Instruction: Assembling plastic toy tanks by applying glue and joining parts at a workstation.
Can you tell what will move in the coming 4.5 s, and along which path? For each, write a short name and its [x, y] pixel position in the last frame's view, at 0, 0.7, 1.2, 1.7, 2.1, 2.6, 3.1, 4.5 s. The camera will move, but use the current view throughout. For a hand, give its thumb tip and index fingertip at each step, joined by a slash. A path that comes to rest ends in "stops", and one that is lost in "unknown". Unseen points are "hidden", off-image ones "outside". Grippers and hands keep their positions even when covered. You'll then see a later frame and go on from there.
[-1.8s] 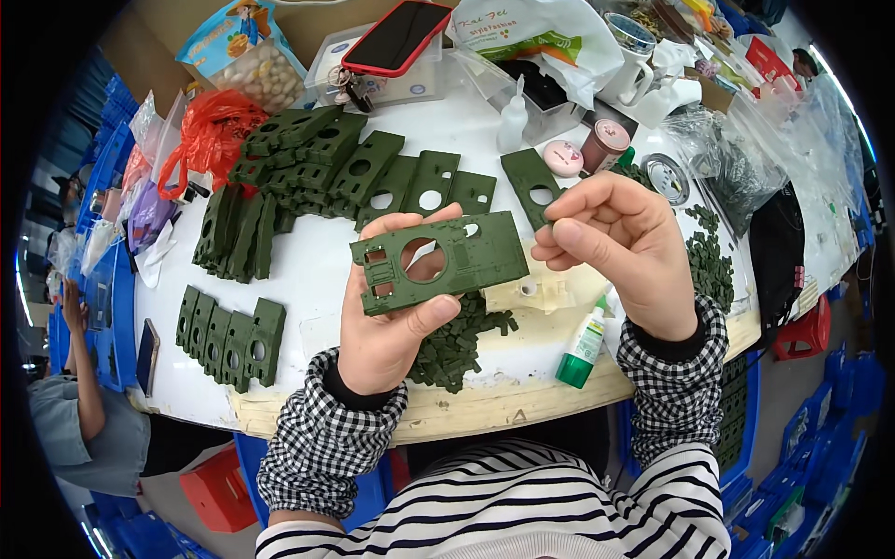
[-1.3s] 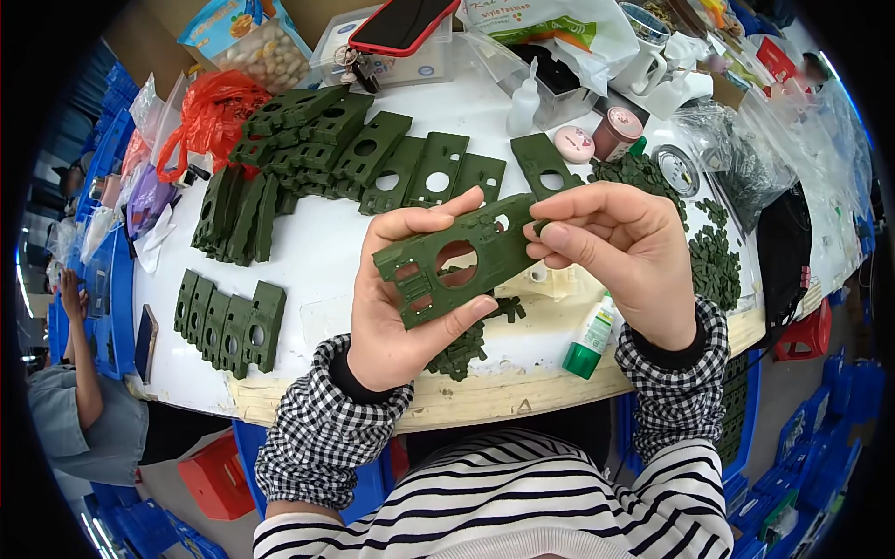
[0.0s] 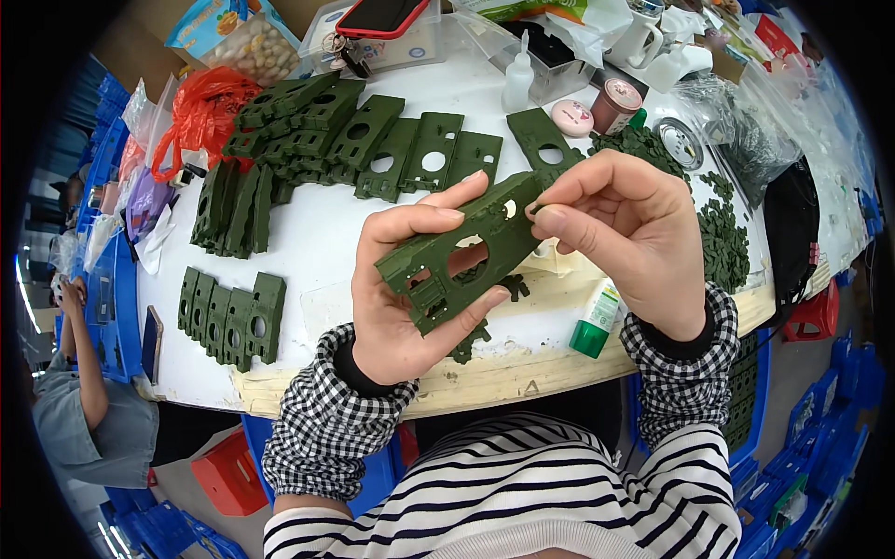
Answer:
green toy tank hull: [473, 249] [473, 250] [476, 254] [476, 256] [475, 256] [476, 258] [465, 226] [428, 192]
small round green hatch: [534, 211] [527, 211] [522, 215] [519, 216] [517, 217] [515, 219] [486, 195] [452, 162]
right hand: [547, 219]/[540, 203] [536, 225]/[535, 208] [534, 228]/[532, 217] [533, 229]/[531, 217] [532, 227]/[532, 217] [529, 228]/[537, 222] [613, 213]/[621, 211] [480, 309]/[484, 302]

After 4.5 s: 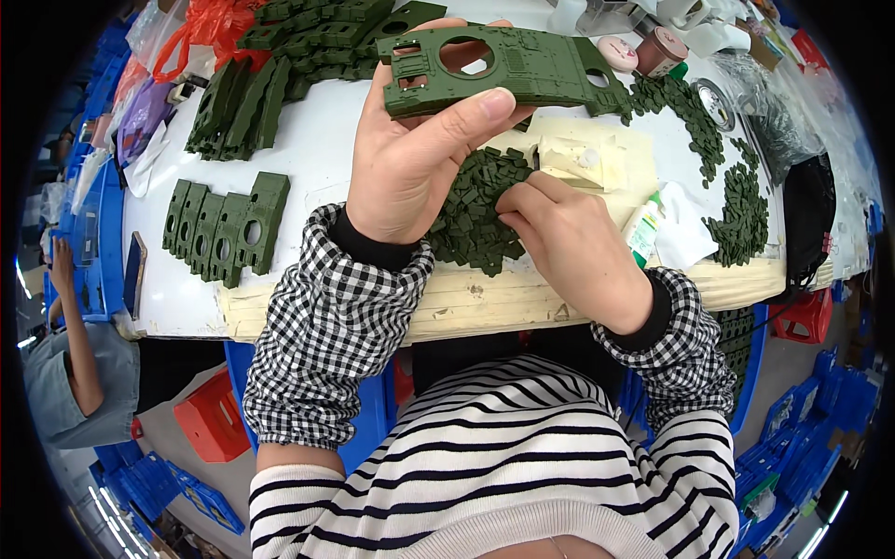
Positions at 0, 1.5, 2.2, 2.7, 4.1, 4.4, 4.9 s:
green toy tank hull: [492, 67] [566, 180] [564, 181] [561, 182] [508, 136] [511, 126] [518, 98]
small round green hatch: [524, 41] hidden hidden hidden [457, 135] [460, 122] [475, 78]
small green rectangular cover: hidden [538, 142] [529, 144] [526, 145] [596, 152] [597, 150] [590, 140]
left hand: [498, 94]/[477, 28] [565, 203]/[555, 94] [570, 205]/[561, 91] [568, 208]/[560, 96] [550, 203]/[543, 93] [542, 176]/[534, 84] [521, 113]/[539, 73]
right hand: [514, 221]/[520, 213] [565, 147]/[574, 138] [557, 147]/[569, 145] [556, 146]/[570, 139] [646, 221]/[682, 141] [734, 192]/[741, 196] [741, 176]/[743, 175]

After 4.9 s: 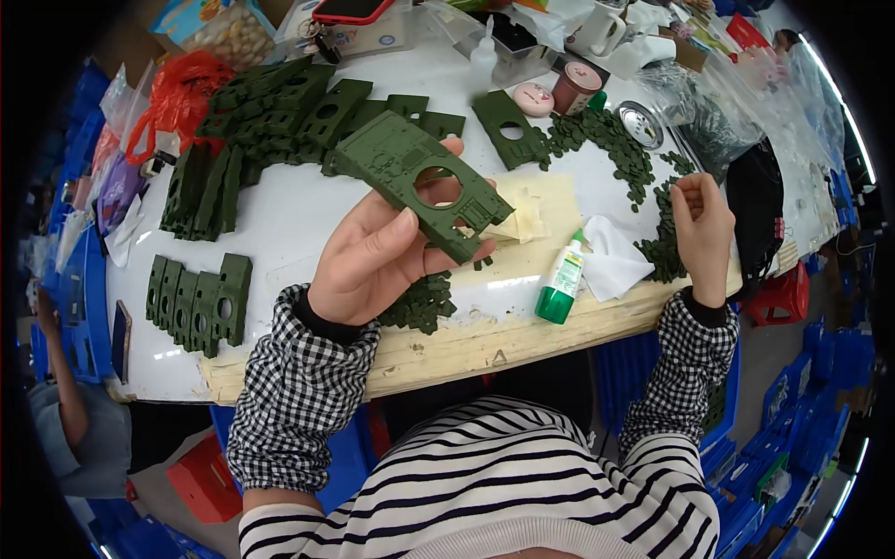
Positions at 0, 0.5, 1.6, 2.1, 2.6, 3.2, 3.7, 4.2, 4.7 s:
green toy tank hull: [420, 179] [387, 159] [384, 161] [383, 162] [390, 162] [400, 168] [458, 208] [412, 226] [293, 235]
small round green hatch: [380, 168] [354, 154] [354, 162] [354, 163] [364, 169] [373, 170] [437, 178] hidden hidden
small green rectangular cover: [488, 204] [455, 173] [455, 165] [454, 166] [459, 174] [471, 193] [488, 277] hidden hidden
tiny green plastic cover: [674, 186] [510, 132] [453, 204] [450, 203] [452, 207] [453, 229] [448, 280] hidden hidden
left hand: [411, 200]/[445, 144] [388, 173]/[410, 122] [401, 181]/[402, 119] [404, 182]/[402, 119] [418, 190]/[401, 123] [415, 195]/[428, 126] [424, 213]/[486, 193] [423, 286]/[362, 205] [311, 266]/[270, 239]
right hand: [673, 190]/[675, 188] [539, 142]/[525, 120] [461, 208]/[464, 198] [463, 207]/[469, 195] [472, 207]/[480, 193] [491, 187]/[508, 180] [505, 132]/[477, 123] [464, 172]/[462, 174] [476, 162]/[466, 157]

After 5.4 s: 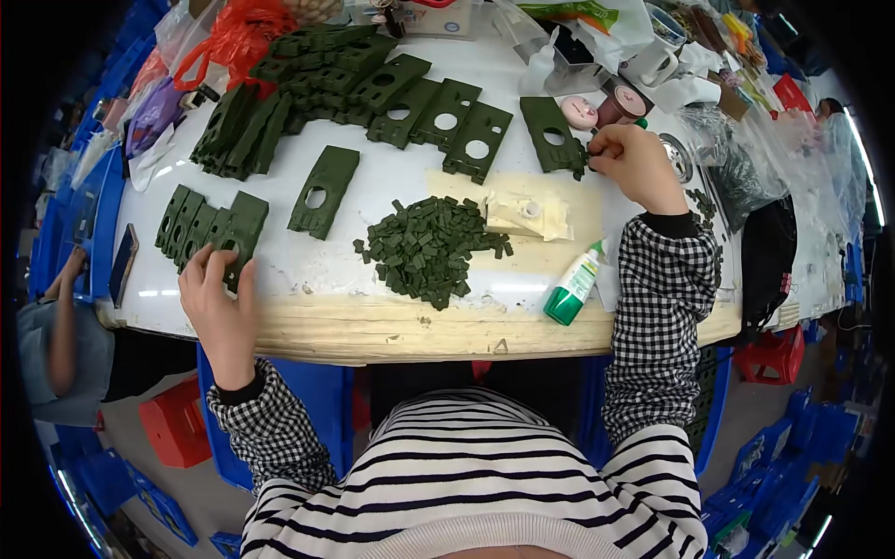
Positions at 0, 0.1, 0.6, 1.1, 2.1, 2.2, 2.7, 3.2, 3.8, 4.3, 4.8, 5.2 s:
green toy tank hull: [242, 235] [231, 221] [473, 135] [494, 175] [497, 193] [498, 193] [497, 194] [497, 195] [496, 196] [496, 197] [438, 129] [443, 132]
small round green hatch: [589, 152] [587, 152] [597, 119] [557, 153] [522, 165] [523, 166] [521, 167] [520, 167] [520, 167] [521, 168] [451, 99] [458, 105]
left hand: [246, 263]/[229, 250] [249, 255]/[226, 236] [445, 175]/[441, 105] [464, 215]/[468, 143] [474, 225]/[481, 159] [475, 226]/[482, 159] [474, 226]/[483, 160] [474, 225]/[484, 160] [476, 225]/[483, 161] [475, 223]/[481, 158] [425, 165]/[412, 102] [429, 169]/[407, 106]
right hand: [597, 160]/[599, 149] [594, 163]/[597, 152] [608, 119]/[600, 111] [563, 160]/[559, 153] [535, 170]/[539, 164] [535, 170]/[539, 164] [533, 172]/[540, 166] [533, 170]/[541, 166] [534, 170]/[544, 169] [535, 165]/[554, 162] [487, 262]/[489, 254] [483, 261]/[480, 254]

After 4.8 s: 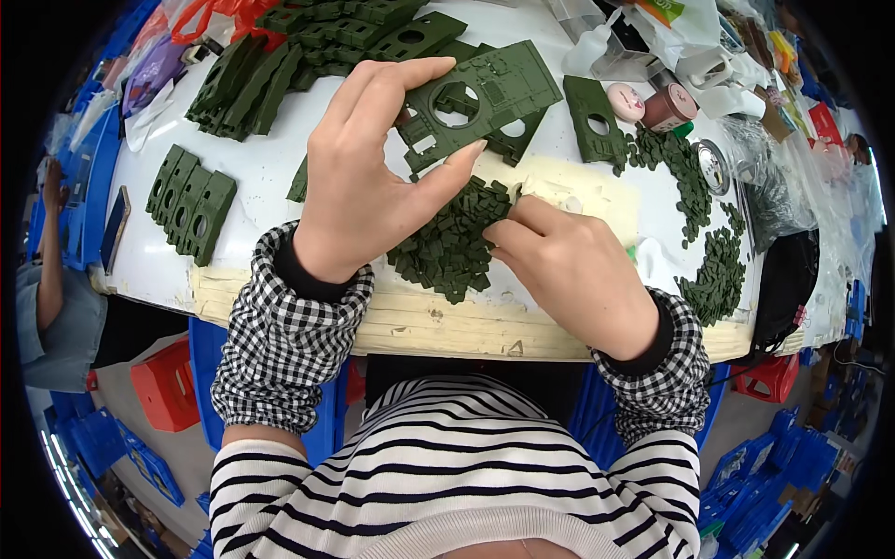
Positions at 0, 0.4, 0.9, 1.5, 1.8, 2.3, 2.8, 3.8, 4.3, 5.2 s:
green toy tank hull: [477, 101] [482, 104] [469, 92] [468, 90] [465, 88] [467, 87] [462, 86] [535, 170] [553, 241] [538, 259]
small round green hatch: [498, 67] [505, 76] [492, 58] [489, 55] [485, 52] [488, 53] [484, 52] [564, 152] hidden hidden
small green rectangular cover: hidden hidden hidden hidden hidden hidden [509, 240] [657, 136] [581, 191] [507, 233]
left hand: [456, 141]/[450, 65] [460, 145]/[443, 68] [450, 128]/[428, 57] [447, 127]/[425, 55] [445, 125]/[424, 55] [463, 128]/[427, 59] [446, 128]/[418, 55] [509, 222]/[498, 116] [512, 290]/[538, 168] [506, 293]/[536, 186]
right hand: [513, 257]/[516, 249] [507, 254]/[505, 245] [498, 249]/[495, 240] [494, 272]/[487, 263] [519, 274]/[505, 265] [521, 266]/[507, 258] [526, 244]/[518, 230] [655, 154]/[651, 122] [584, 206]/[591, 191] [534, 238]/[543, 224]

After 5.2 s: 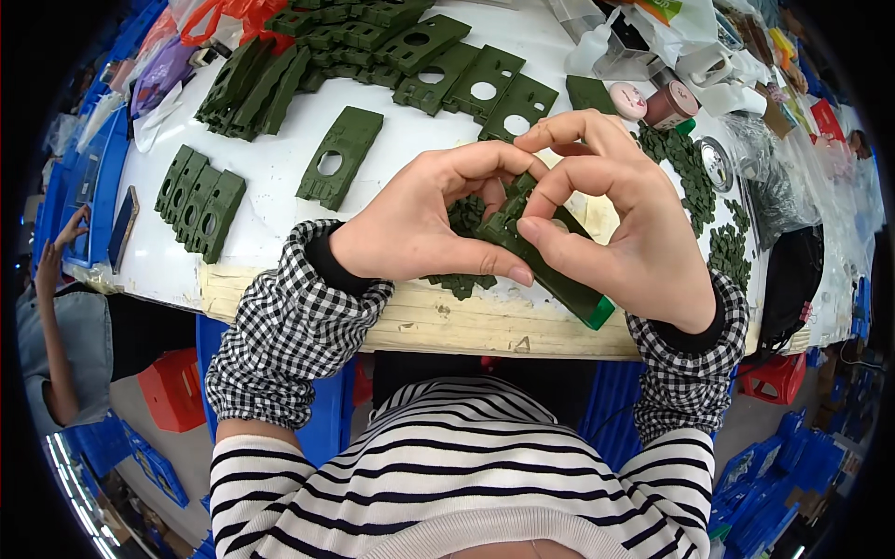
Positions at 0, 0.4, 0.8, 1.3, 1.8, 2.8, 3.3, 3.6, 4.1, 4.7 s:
green toy tank hull: [545, 252] [544, 250] [542, 250] [542, 254] [462, 315] [467, 166] [472, 159] [471, 160] [466, 152] [457, 149]
small green rectangular cover: [515, 225] [513, 226] [512, 225] [512, 227] [488, 232] [544, 174] [548, 170] [546, 169] [543, 162] [534, 158]
left hand: [514, 286]/[543, 182] [519, 283]/[546, 183] [526, 278]/[549, 184] [519, 290]/[550, 189] [471, 256]/[537, 164] [493, 220]/[502, 125] [499, 215]/[507, 124] [499, 214]/[508, 123] [494, 205]/[497, 113] [479, 192]/[483, 99]
right hand: [541, 231]/[551, 216] [541, 228]/[551, 217] [539, 228]/[550, 215] [543, 224]/[553, 209] [568, 307]/[540, 148] [722, 231]/[724, 229] [718, 239]/[718, 240] [698, 258]/[695, 242] [710, 266]/[707, 254] [701, 266]/[697, 255]

